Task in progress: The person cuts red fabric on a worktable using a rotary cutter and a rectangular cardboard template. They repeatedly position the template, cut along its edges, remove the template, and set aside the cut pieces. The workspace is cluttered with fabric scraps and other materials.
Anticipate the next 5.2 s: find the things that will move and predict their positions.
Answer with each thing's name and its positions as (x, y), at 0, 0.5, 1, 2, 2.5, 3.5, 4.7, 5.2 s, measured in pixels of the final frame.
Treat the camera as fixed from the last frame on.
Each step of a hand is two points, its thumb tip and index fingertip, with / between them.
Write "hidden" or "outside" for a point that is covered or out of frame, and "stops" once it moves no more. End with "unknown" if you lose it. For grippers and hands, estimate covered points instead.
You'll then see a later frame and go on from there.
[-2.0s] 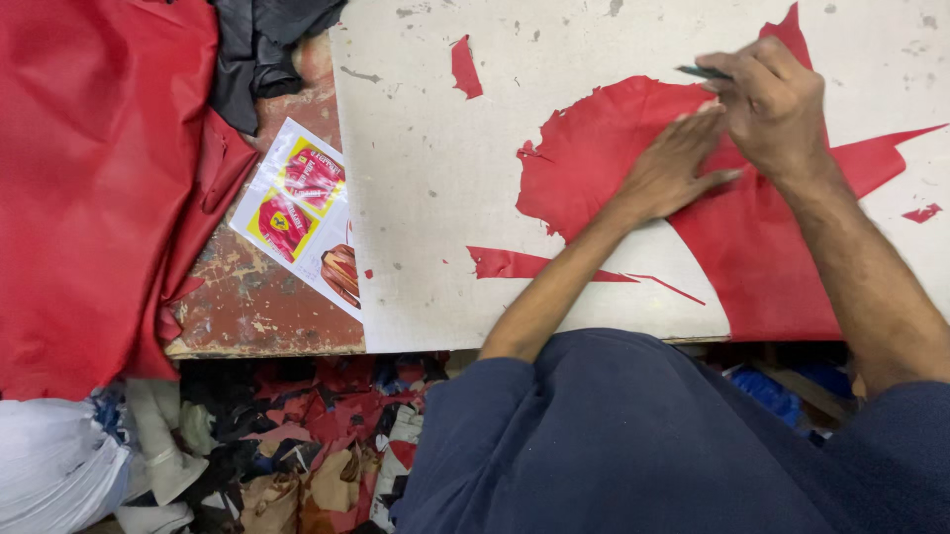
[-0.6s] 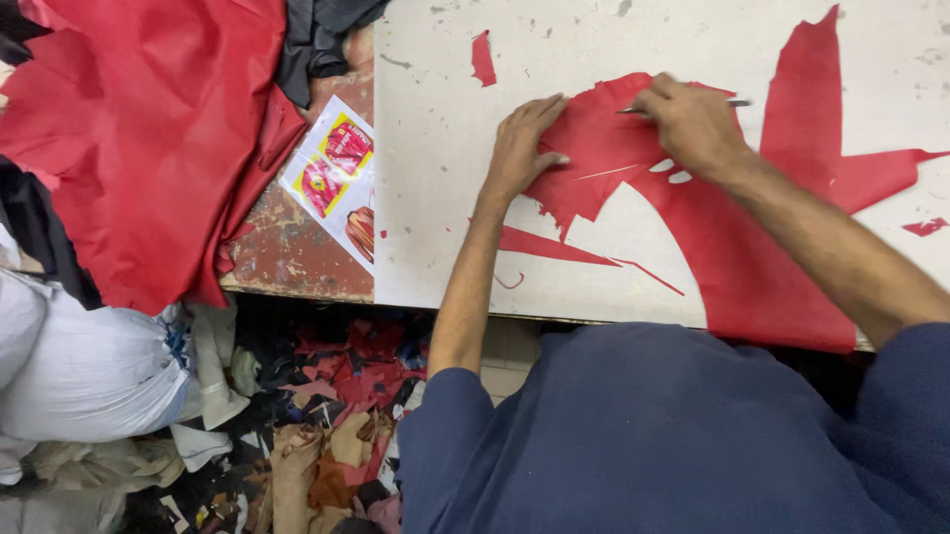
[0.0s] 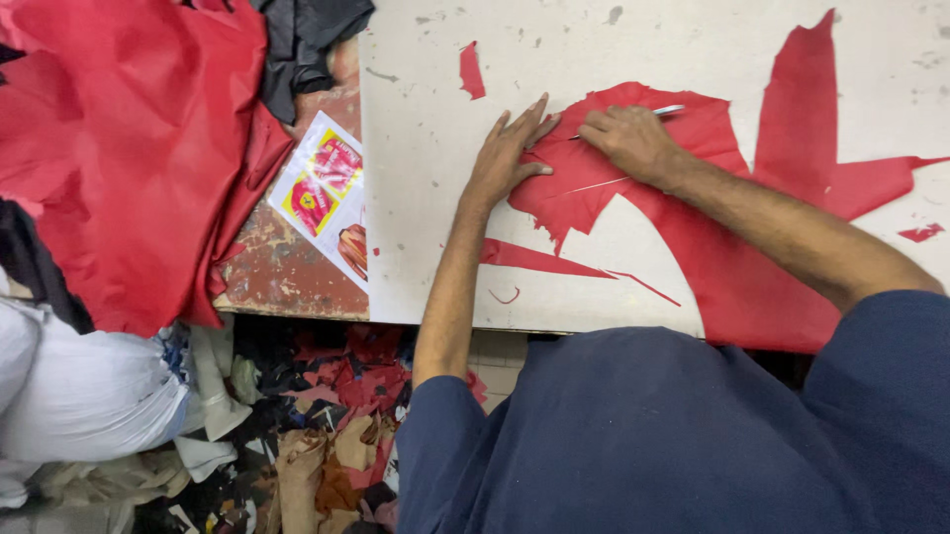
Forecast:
blue-handled cutting knife: (650, 114) (747, 106) (757, 151) (724, 85) (757, 165) (815, 304) (630, 181) (650, 130)
large irregular red leather piece: (735, 230) (735, 230) (735, 230) (735, 230) (735, 230) (743, 241) (749, 210) (767, 234)
left hand: (553, 174)/(547, 96) (557, 145)/(558, 103) (544, 129)/(566, 106) (564, 146)/(560, 106) (554, 126)/(548, 103) (662, 214)/(651, 197) (551, 249)/(543, 243) (520, 257)/(507, 249)
right hand: (602, 138)/(592, 131) (755, 107)/(761, 102) (750, 155)/(756, 161) (689, 118)/(711, 94) unknown

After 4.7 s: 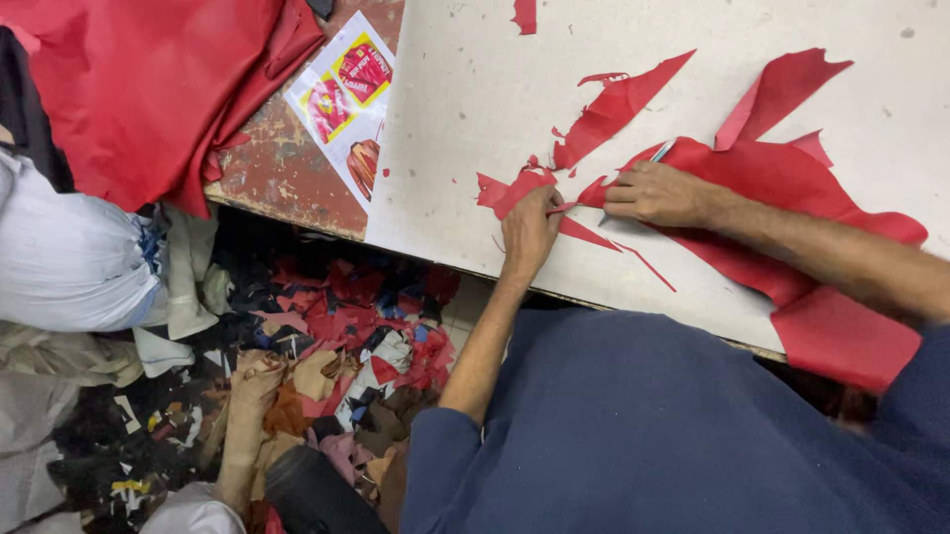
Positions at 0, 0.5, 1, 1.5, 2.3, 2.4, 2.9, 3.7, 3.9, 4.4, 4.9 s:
blue-handled cutting knife: (658, 154) (691, 105) (614, 312) outside (818, 256) (759, 218) (727, 250) (688, 218) (628, 183) (759, 244) (714, 225)
large irregular red leather piece: (772, 200) (790, 219) (790, 219) (835, 253) (648, 164) (596, 155) (552, 164) (526, 173) stops
thin tapered red leather scrap: (572, 227) (555, 224) (465, 429) hidden hidden hidden hidden hidden hidden hidden hidden
left hand: (560, 209)/(554, 200) (529, 208)/(518, 197) (450, 411)/(436, 417) (692, 131)/(653, 107) (421, 73)/(410, 68) (368, 104)/(354, 91) (561, 167)/(544, 114) (561, 202)/(564, 127) (557, 206)/(562, 121) (550, 210)/(559, 122) (693, 212)/(687, 139)
right hand: (626, 207)/(611, 202) (638, 114)/(626, 87) (631, 326)/(622, 311) (931, 407)/outside (802, 244)/(812, 243) (748, 211)/(751, 212) (696, 244)/(728, 229) (657, 202)/(654, 199) (580, 173)/(578, 169) (701, 222)/(698, 216) (706, 231)/(715, 228)

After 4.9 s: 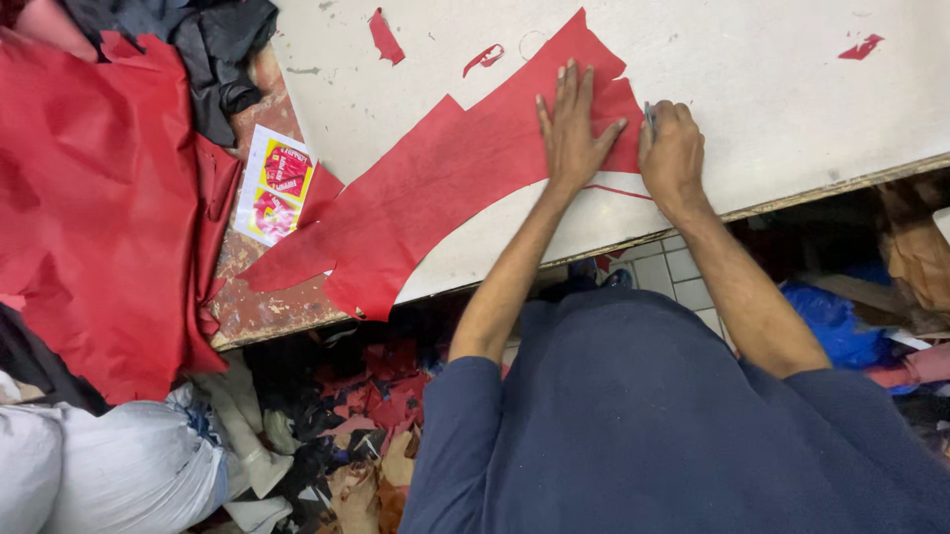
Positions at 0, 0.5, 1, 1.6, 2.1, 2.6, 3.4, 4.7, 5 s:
blue-handled cutting knife: (650, 119) (651, 228) (630, 208) (603, 184) (578, 163) (721, 139) (712, 132) hidden (701, 124)
large irregular red leather piece: (460, 171) (460, 171) (460, 171) (460, 171) (460, 171) (460, 171) (460, 171) (647, 120) (644, 128)
short red leather panel: hidden hidden hidden hidden hidden (580, 146) (650, 174) hidden hidden
left hand: (626, 119)/(581, 61) (633, 102)/(594, 35) (537, 129)/(545, 77) (539, 149)/(555, 109) (511, 174)/(531, 143) (501, 171)/(525, 143) (585, 183)/(572, 169) (492, 129)/(458, 94) (523, 123)/(495, 100)
right hand: (647, 127)/(653, 120) (639, 233)/(647, 227) (507, 158)/(511, 154) (553, 196)/(543, 191) (518, 182)/(515, 175) (653, 161)/(636, 153) (703, 132)/(695, 126) (856, 76)/(880, 71) (691, 132)/(699, 101)

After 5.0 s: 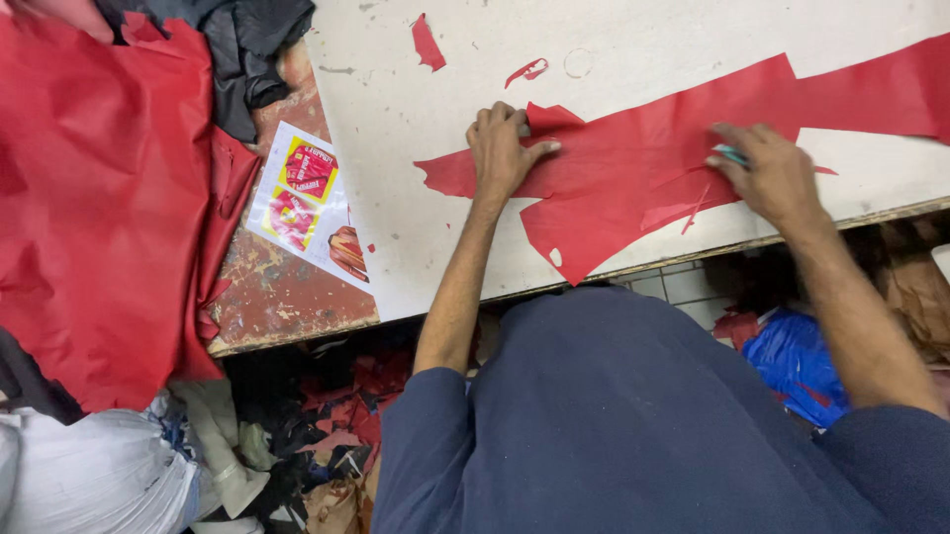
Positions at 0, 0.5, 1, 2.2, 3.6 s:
blue-handled cutting knife: (730, 154) (699, 173) (709, 230) (679, 287) (828, 141)
left hand: (553, 141)/(526, 117) (529, 123)/(547, 81) (552, 119)/(570, 74) (598, 127)/(592, 108) (758, 208)/(758, 177)
right hand: (720, 161)/(729, 132) (680, 189)/(695, 154) (722, 250)/(712, 227) (676, 288)/(683, 273) (808, 150)/(827, 123)

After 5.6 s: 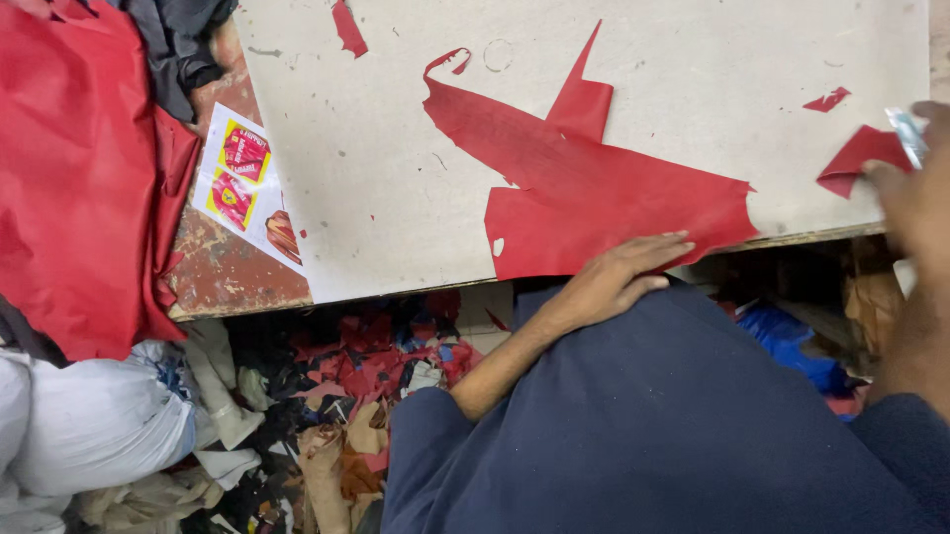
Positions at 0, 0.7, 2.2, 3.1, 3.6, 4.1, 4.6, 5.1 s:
blue-handled cutting knife: (905, 133) (621, 210) (650, 204) (656, 243) (747, 150) (694, 123) (644, 98) outside
large irregular red leather piece: (594, 196) (581, 222) (581, 222) (581, 222) (574, 194) (548, 104) (589, 92) (589, 92)
jagged red leather offcut: hidden hidden (550, 157) (569, 190) (483, 188) (437, 174) (446, 184) (446, 184)
left hand: (663, 286)/(685, 244) (534, 235)/(505, 144) (550, 204)/(543, 156) (603, 226)/(599, 210) (489, 151)/(487, 149) (443, 125)/(430, 126) (538, 146)/(534, 116) (533, 152)/(524, 120)
right hand: (903, 142)/(912, 103) (559, 208)/(552, 193) (654, 217)/(661, 209) (657, 256)/(667, 244) (717, 159)/(737, 150) (645, 16)/outside (573, 103)/(561, 89) outside

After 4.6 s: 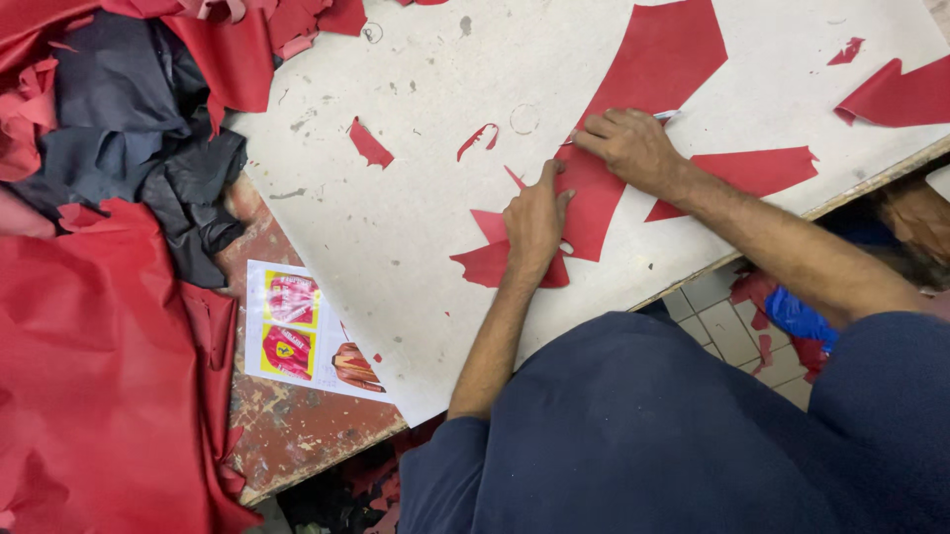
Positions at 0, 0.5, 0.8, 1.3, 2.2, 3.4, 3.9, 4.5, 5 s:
blue-handled cutting knife: (663, 116) outside (595, 121) (627, 259) (878, 79) (688, 299) (585, 230) outside (290, 0)
jagged red leather offcut: (505, 255) (505, 255) (505, 255) (505, 255) (566, 125) hidden hidden hidden hidden
trapezoid red leather strip: (742, 175) (742, 175) (742, 175) (742, 175) (881, 91) hidden hidden hidden hidden
curved tapered red leather panel: hidden (657, 40) (657, 40) (657, 40) (667, 23) hidden hidden hidden hidden
left hand: (573, 191)/(560, 166) (573, 198)/(553, 172) (570, 164)/(553, 167) (548, 123)/(543, 144) (620, 68)/(611, 39) (605, 389)/(596, 380) (568, 304)/(568, 279) (490, 306)/(489, 293) (416, 220)/(408, 201)
right hand: (594, 142)/(578, 134) outside (606, 135)/(610, 122) (640, 253)/(630, 238) (848, 100)/(895, 71) (681, 325)/(664, 304) (577, 246)/(568, 234) outside (304, 45)/(287, 8)

